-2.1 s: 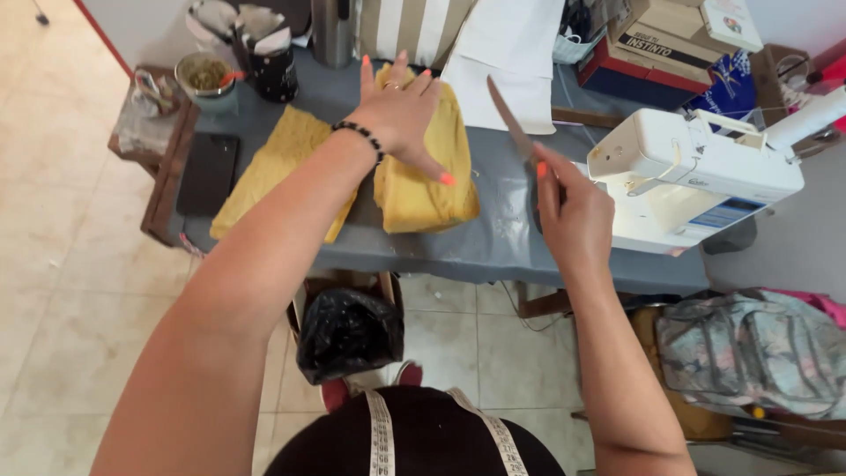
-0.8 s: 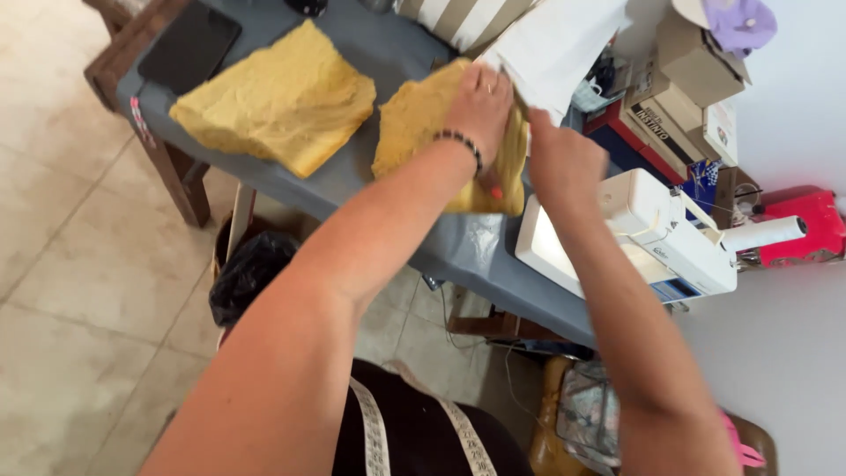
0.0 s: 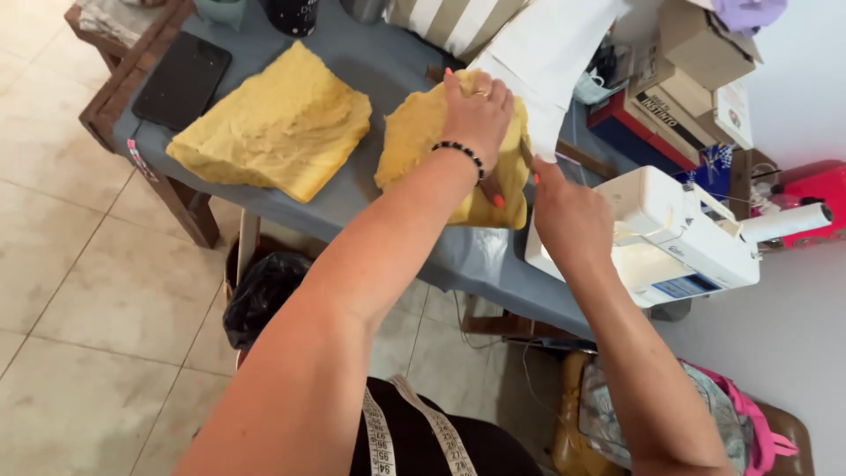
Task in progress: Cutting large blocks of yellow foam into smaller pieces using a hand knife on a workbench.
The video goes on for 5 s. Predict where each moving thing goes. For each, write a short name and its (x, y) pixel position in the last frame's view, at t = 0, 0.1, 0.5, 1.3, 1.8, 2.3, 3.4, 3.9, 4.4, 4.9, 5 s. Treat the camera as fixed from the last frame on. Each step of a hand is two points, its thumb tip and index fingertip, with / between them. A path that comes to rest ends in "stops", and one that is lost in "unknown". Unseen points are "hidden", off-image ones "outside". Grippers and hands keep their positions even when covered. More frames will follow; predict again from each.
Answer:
kitchen knife: (529, 155) (522, 135) (534, 170) (522, 165) (544, 163) hidden (510, 174) (501, 177) (475, 201) (452, 222) (444, 249)
thick yellow foam block: (452, 152) (450, 146) (457, 145) (462, 140) (476, 141) (472, 120) (464, 124) (483, 134) (486, 126) (479, 125) (469, 115)
left hand: (487, 132)/(510, 87) (490, 134)/(509, 95) (487, 133)/(509, 88) (499, 179)/(491, 77) (500, 184)/(517, 66) (488, 199)/(525, 107) (482, 154)/(491, 80) (490, 164)/(501, 108) (488, 154)/(498, 101) (470, 154)/(491, 81) (466, 134)/(479, 54)
right hand: (541, 175)/(534, 153) (529, 153)/(528, 145) (550, 183)/(546, 172) (549, 199)/(539, 183) (543, 215)/(543, 217) (532, 165)/(524, 167) (527, 219)/(515, 217) (503, 218)/(496, 211) (489, 200)/(490, 185) (447, 248)/(450, 261) (442, 278)/(445, 288)

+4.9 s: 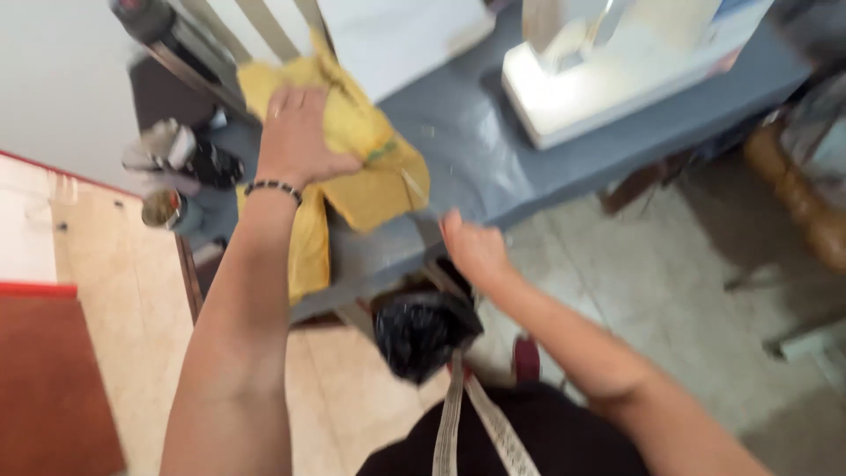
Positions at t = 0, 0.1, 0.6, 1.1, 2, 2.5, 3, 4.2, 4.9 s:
kitchen knife: (430, 212) (447, 234) (391, 173) (343, 143) (352, 159) (356, 167) (399, 188) (395, 204) (433, 210)
thick yellow foam block: (346, 143) (331, 147) (360, 207) (360, 204) (359, 201) (368, 203) (365, 209) (357, 194) (372, 190)
left hand: (360, 171)/(321, 103) (337, 165)/(289, 101) (319, 169)/(306, 142) (347, 151)/(332, 147) (348, 153)/(332, 133) (344, 162)/(331, 144) (342, 175)/(335, 153) (349, 177)/(331, 146) (357, 179)/(347, 149)
right hand: (447, 232)/(460, 239) (469, 257)/(480, 260) (411, 208)/(416, 212) (384, 173)/(363, 146) (361, 159)/(373, 156) (364, 160)/(379, 164) (399, 175)/(425, 178) (426, 222)/(421, 210) (477, 246)/(452, 222)

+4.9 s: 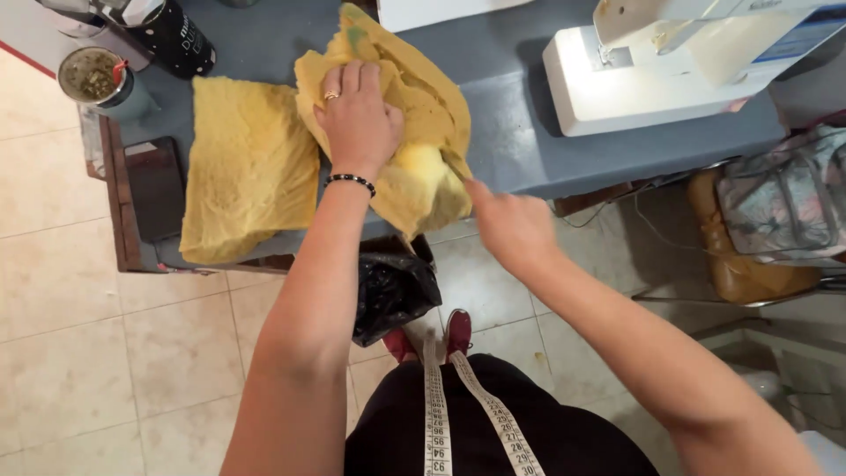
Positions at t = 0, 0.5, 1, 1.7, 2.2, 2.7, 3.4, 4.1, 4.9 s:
kitchen knife: (459, 169) (543, 236) hidden hidden (374, 2) (312, 2) (352, 27) (395, 13) hidden
thick yellow foam block: (394, 130) (396, 130) (371, 142) (352, 137) (357, 135) (348, 134) (353, 137) (362, 131) (367, 122)
left hand: (381, 112)/(376, 73) (440, 152)/(424, 113) (410, 138)/(391, 119) (414, 162)/(387, 163) (413, 158)/(383, 148) (412, 191)/(384, 144) (383, 146)/(379, 164) (410, 180)/(405, 136) (441, 167)/(434, 168)
right hand: (498, 218)/(475, 186) (569, 274)/(557, 245) (370, 90)/(410, 98) (387, 69)/(411, 96) (371, 47)/(410, 49) (324, 51)/(378, 86) (373, 40)/(397, 79) (391, 42)/(419, 64) (405, 89)/(445, 118)

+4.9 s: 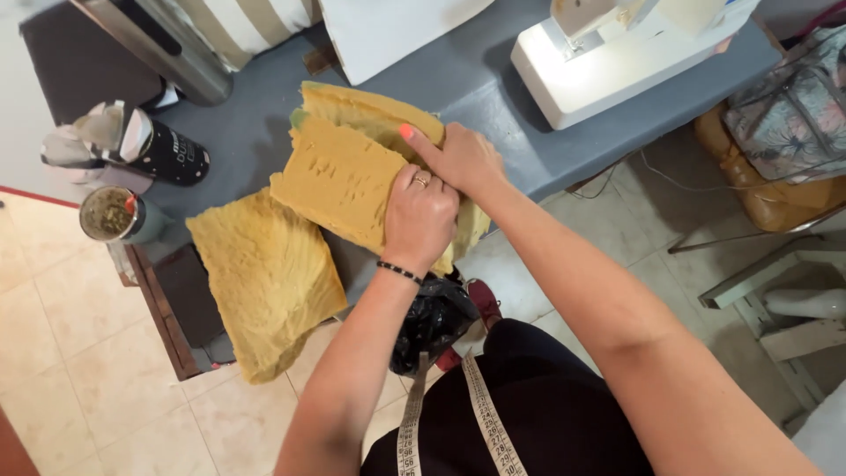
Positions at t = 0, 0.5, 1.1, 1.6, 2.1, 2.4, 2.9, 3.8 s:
kitchen knife: hidden hidden hidden (451, 116) (487, 120) (508, 123) stops
thick yellow foam block: (370, 178) (353, 207) (352, 223) (379, 213) (384, 186) (393, 182) (419, 224) (388, 258)
left hand: (451, 201)/(445, 203) (437, 221)/(434, 233) (431, 256)/(427, 245) (409, 216)/(373, 175) (424, 229)/(375, 178) (430, 186)/(387, 178) (485, 177)/(459, 189) (469, 286)/(440, 301)
right hand: (399, 141)/(442, 152) (389, 128)/(417, 143) (386, 125)/(421, 145) (461, 106)/(464, 100) (350, 96)/(360, 86) (322, 107)/(325, 92) (368, 155)/(398, 138) (370, 97)/(404, 115)

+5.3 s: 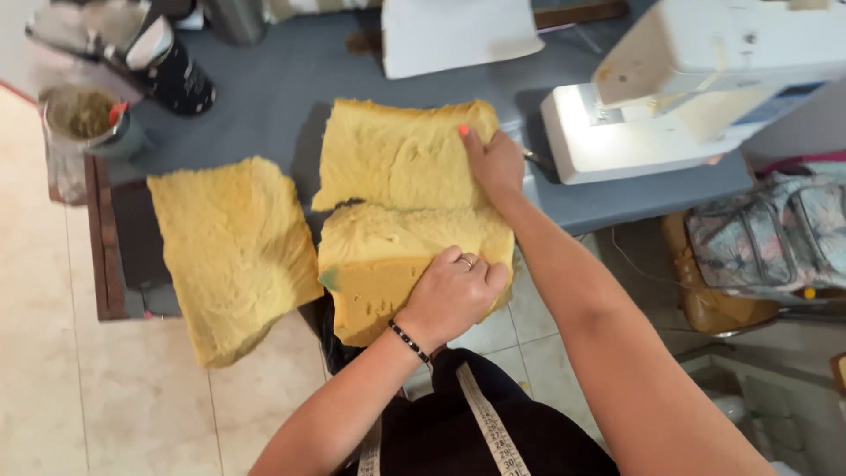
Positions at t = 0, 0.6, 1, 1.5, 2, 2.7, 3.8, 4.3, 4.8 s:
kitchen knife: (533, 157) (533, 157) (533, 157) (533, 157) (533, 157) (533, 157) (533, 157) (533, 157) (512, 161)
thick yellow foam block: (410, 267) (373, 202) (377, 225) (371, 238) (395, 287) (395, 193) (390, 183) (390, 183) (401, 185)
yellow foam slab: (403, 156) (397, 95) (390, 108) (398, 115) (404, 18) outside (204, 228) (165, 217) (177, 232)
left hand: (486, 276)/(485, 283) (443, 243)/(437, 274) (445, 293)/(425, 280) (475, 233)/(445, 231) (475, 299)/(453, 300) (477, 215)/(459, 192) (131, 250)/(69, 239) (278, 258)/(247, 181) (381, 217)/(391, 181)
right hand: (466, 129)/(486, 149) (439, 55)/(469, 81) (446, 75)/(468, 96) (468, 100)/(486, 115) (480, 7)/outside outside (344, 344)/(342, 323) (531, 188)/(526, 160) (523, 175)/(523, 164)

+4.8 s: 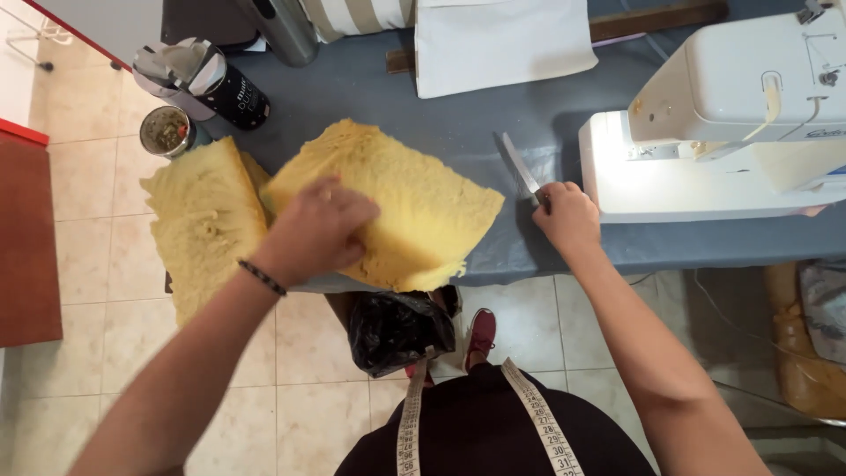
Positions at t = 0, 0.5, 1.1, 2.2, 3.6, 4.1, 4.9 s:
kitchen knife: (533, 188) (520, 234) (328, 178) (309, 161) (338, 163) (353, 156) (368, 180)
thick yellow foam block: (390, 209) (376, 218) (386, 210) (393, 203) (406, 217) (419, 197) (414, 197)
left hand: (359, 240)/(372, 207) (369, 193)/(384, 156) (324, 152)/(301, 128) (318, 155)/(317, 147) (334, 150)/(336, 149) (351, 135)/(357, 128) (365, 141)/(369, 135)
right hand: (544, 204)/(546, 193) (533, 259)/(532, 241) (373, 212)/(348, 184) (322, 162)/(326, 154) (339, 167)/(343, 158) (363, 162)/(371, 153) (392, 206)/(388, 182)

